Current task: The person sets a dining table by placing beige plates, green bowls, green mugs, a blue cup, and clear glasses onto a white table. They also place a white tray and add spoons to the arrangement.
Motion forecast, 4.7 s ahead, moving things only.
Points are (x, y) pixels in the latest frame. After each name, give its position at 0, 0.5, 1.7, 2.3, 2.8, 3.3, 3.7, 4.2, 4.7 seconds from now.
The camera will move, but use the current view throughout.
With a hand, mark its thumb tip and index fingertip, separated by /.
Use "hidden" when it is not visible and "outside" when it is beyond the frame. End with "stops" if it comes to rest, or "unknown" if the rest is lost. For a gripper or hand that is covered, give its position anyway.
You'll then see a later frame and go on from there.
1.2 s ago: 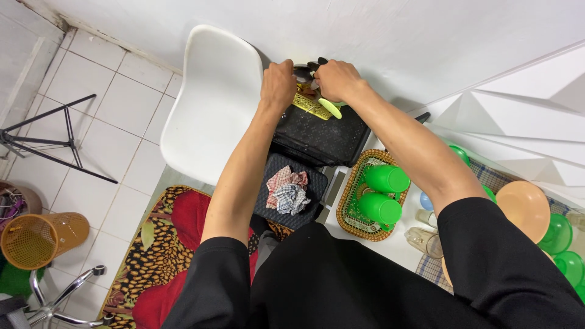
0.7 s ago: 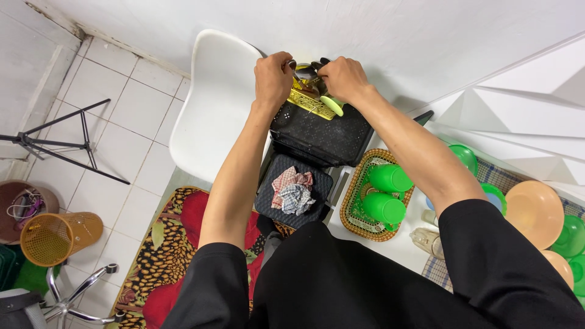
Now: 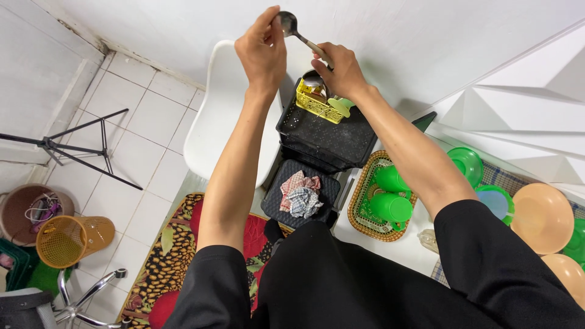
metal spoon with cream handle: (308, 43) (353, 97) (536, 278) outside (556, 204) (553, 199) (553, 202) (550, 202) (555, 205)
left hand: (277, 17)/(276, 6) (311, 121)/(304, 122) (523, 302)/(519, 293) (557, 258)/(552, 250) (559, 253)/(555, 240) (552, 252)/(546, 235) (555, 251)/(547, 234) (548, 247)/(544, 236) (540, 241)/(537, 233)
right hand: (312, 61)/(316, 51) (378, 82)/(388, 78) (532, 286)/(535, 274) (582, 231)/(582, 226) (552, 208)/(550, 203) (548, 203)/(546, 200) (547, 208)/(546, 205) (545, 206)/(544, 204) (550, 205)/(548, 205)

